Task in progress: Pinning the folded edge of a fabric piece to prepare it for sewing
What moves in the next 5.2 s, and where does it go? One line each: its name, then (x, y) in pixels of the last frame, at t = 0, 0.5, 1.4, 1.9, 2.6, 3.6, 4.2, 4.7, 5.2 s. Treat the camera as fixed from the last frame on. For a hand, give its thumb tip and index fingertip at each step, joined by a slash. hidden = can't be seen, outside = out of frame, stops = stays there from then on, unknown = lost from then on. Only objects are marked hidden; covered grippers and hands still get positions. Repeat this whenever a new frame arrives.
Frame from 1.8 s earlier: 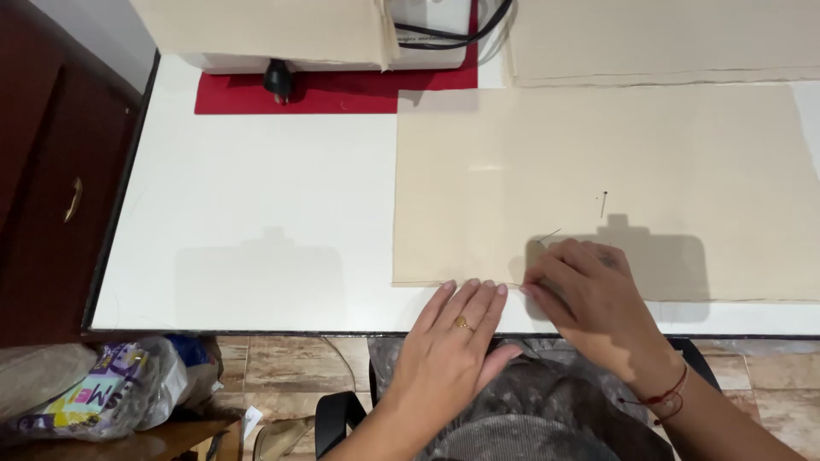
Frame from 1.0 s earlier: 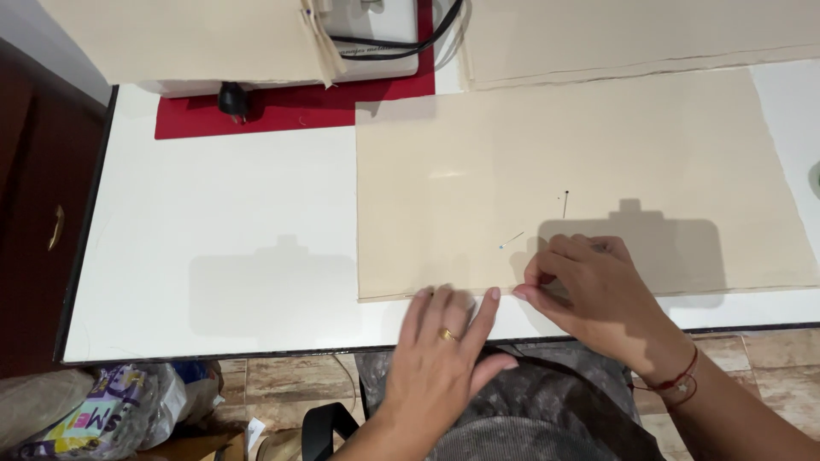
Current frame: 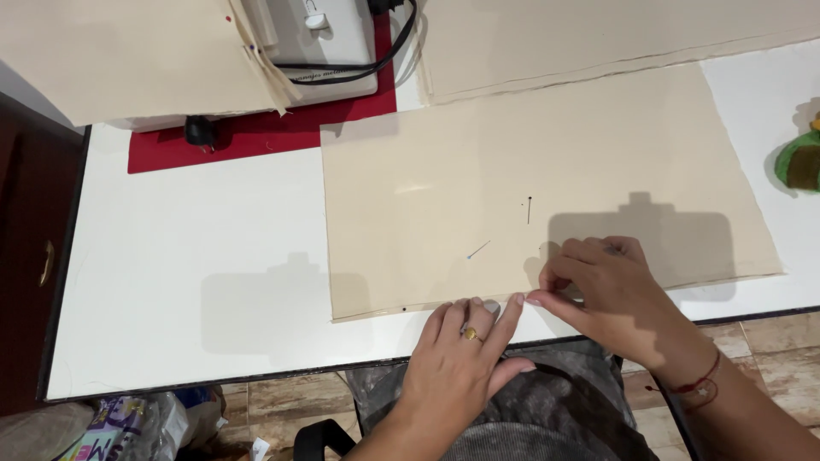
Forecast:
beige fabric piece: (536, 195) (537, 195) (531, 193) (526, 193) (519, 190) (520, 190) (525, 187) (526, 190) (534, 199)
black-headed sewing pin: (529, 209) (529, 209) (529, 209) (529, 209) (522, 198) hidden (581, 283) (573, 284) (565, 285)
left hand: (533, 365)/(516, 298) (556, 369)/(534, 295) (583, 356)/(561, 289) (604, 368)/(580, 288) (599, 359)/(577, 282) (584, 342)/(558, 285) (586, 342)/(562, 286) (585, 348)/(560, 311) (597, 358)/(559, 340)
right hand: (535, 294)/(556, 297) (556, 290)/(575, 292) (592, 288)/(600, 282) (592, 281)/(602, 286) (527, 188)/(542, 199) (607, 281)/(591, 270) (609, 288)/(589, 279) (602, 272)/(585, 277) (579, 282)/(575, 279)

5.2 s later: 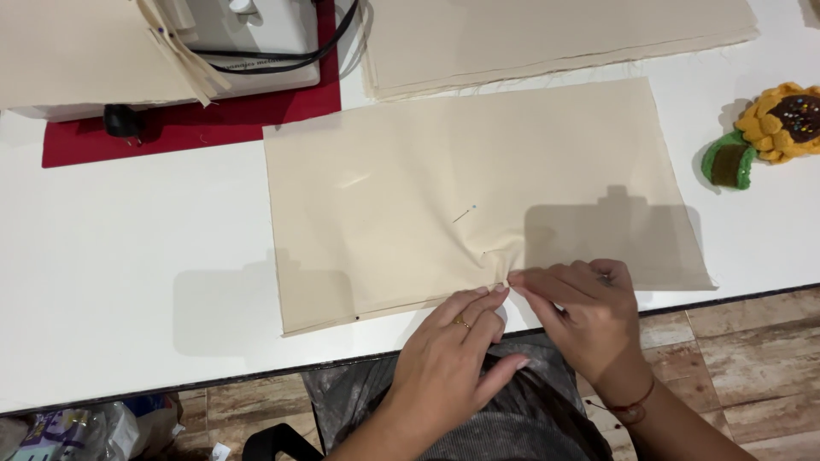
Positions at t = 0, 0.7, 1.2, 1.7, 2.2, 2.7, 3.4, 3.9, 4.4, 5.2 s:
beige fabric piece: (474, 199) (452, 199) (335, 221) (334, 219) (340, 217) stops
black-headed sewing pin: (505, 284) (373, 314) stops
left hand: (531, 357)/(497, 340) (401, 311)/(358, 250) (268, 325)/(243, 283) (430, 357)/(411, 319) (449, 356)/(414, 308) (463, 364)/(436, 306) (484, 357)/(461, 300) (503, 361)/(482, 300) (519, 358)/(501, 293) (546, 351)/(517, 283)
right hand: (519, 282)/(515, 278) (517, 326)/(504, 296) (424, 343)/(401, 314) (437, 308)/(440, 303) (438, 301)/(454, 295) (457, 299)/(471, 295) (483, 297)/(495, 291) (497, 294)/(517, 290) (522, 289)/(533, 283) (553, 285)/(558, 278)

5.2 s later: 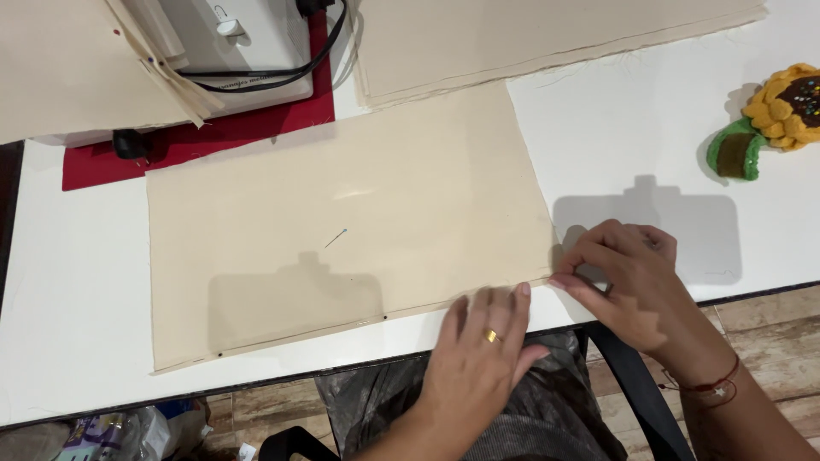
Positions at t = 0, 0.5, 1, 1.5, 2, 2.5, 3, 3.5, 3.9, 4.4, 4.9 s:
blue-headed sewing pin: (336, 237) (336, 237) (336, 237) (339, 240) (397, 252) (461, 265) (531, 279) (518, 282) (513, 282) (506, 282) (515, 285)
left hand: (551, 352)/(518, 284) (569, 350)/(544, 277) (565, 343)/(541, 275) (559, 334)/(524, 300) (561, 339)/(534, 276) (560, 342)/(531, 274) (549, 342)/(519, 288) (540, 345)/(517, 300) (531, 341)/(504, 318) (530, 342)/(493, 342) (523, 335)/(500, 316)
right hand: (557, 285)/(562, 278) (564, 280)/(572, 276) (456, 237)/(445, 235) (344, 229)/(353, 235) (562, 253)/(549, 245) (564, 286)/(548, 268) (566, 284)/(537, 268) (553, 276)/(525, 270) (544, 273)/(531, 276) (521, 276)/(516, 279) (544, 297)/(530, 285)

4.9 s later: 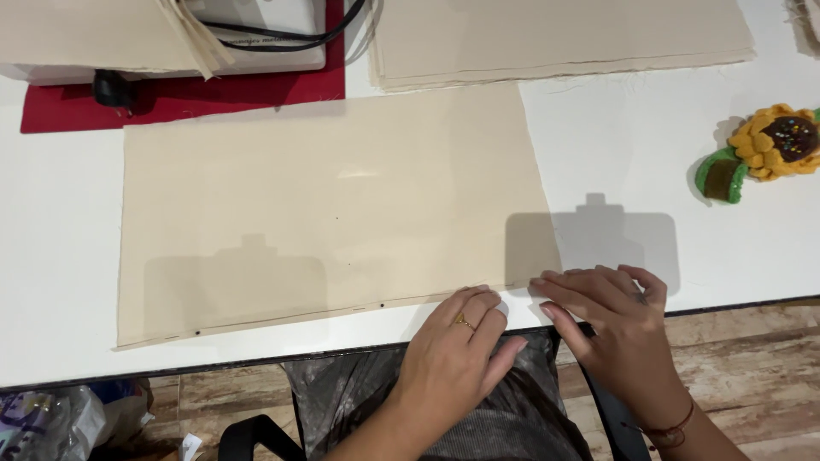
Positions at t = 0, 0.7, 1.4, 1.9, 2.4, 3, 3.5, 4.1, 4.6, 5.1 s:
beige fabric piece: (333, 205) (349, 212) (408, 216) outside outside outside stops
beige fabric piece: (557, 36) (557, 36) (557, 36) (557, 36) (557, 36) (557, 36) (557, 36) outside outside hidden
left hand: (525, 335)/(504, 315) (328, 197)/(307, 175) (301, 157)/(292, 147) outside outside outside (19, 80)/(16, 49) (249, 209)/(249, 200) (402, 349)/(407, 343) (454, 355)/(463, 316)
right hand: (545, 300)/(533, 287) (538, 298)/(522, 272) (592, 211)/(568, 172) outside unknown

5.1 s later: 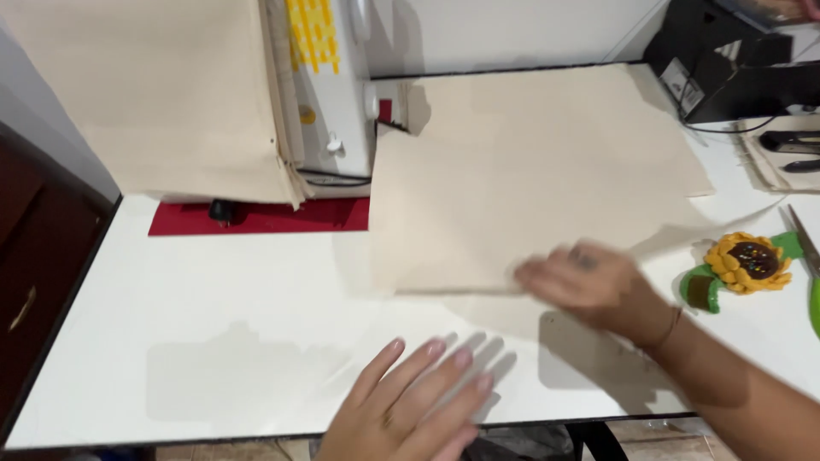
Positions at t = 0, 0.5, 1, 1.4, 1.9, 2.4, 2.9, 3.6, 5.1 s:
beige fabric piece: (545, 205) (480, 301) (466, 297) (445, 311) (381, 325) (380, 320) (385, 315) (380, 316) (433, 306)
left hand: (478, 420)/(485, 380) (375, 388)/(391, 378) (365, 408)/(367, 391) (353, 407)/(356, 398) (349, 403)/(347, 402) (353, 395)/(341, 401) (334, 408)/(336, 388) (367, 439)/(349, 405) (422, 458)/(404, 400)
right hand: (526, 272)/(520, 273) (511, 393)/(486, 383) (524, 396)/(513, 374) (419, 423)/(410, 399) (385, 404)/(390, 396) (384, 397)/(397, 392) (385, 398)/(399, 390) (383, 396)/(398, 391) (435, 401)/(447, 393)

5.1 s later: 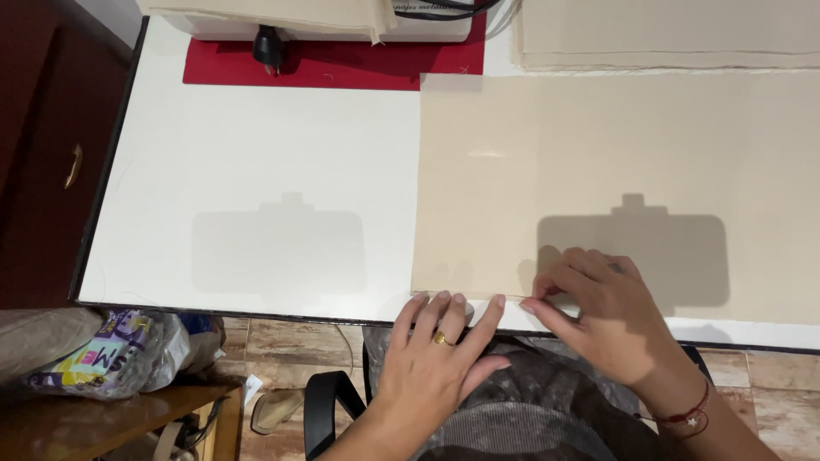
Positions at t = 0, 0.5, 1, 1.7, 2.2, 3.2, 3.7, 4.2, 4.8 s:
beige fabric piece: (621, 190) (635, 186) (647, 186) (654, 190) (621, 188) (598, 182) stops
left hand: (510, 360)/(498, 300) (537, 367)/(526, 299) (556, 373)/(541, 299) (587, 383)/(581, 304) (565, 373)/(546, 298) (559, 356)/(543, 293) (589, 367)/(569, 295) (606, 362)/(595, 295) (643, 374)/(625, 298)
right hand: (527, 303)/(543, 297) (543, 303)/(558, 293) (564, 302)/(577, 295) (605, 309)/(612, 306) (582, 302)/(594, 299) (592, 296)/(593, 296) (617, 303)/(615, 292) (636, 307)/(639, 301) (665, 305)/(669, 300)

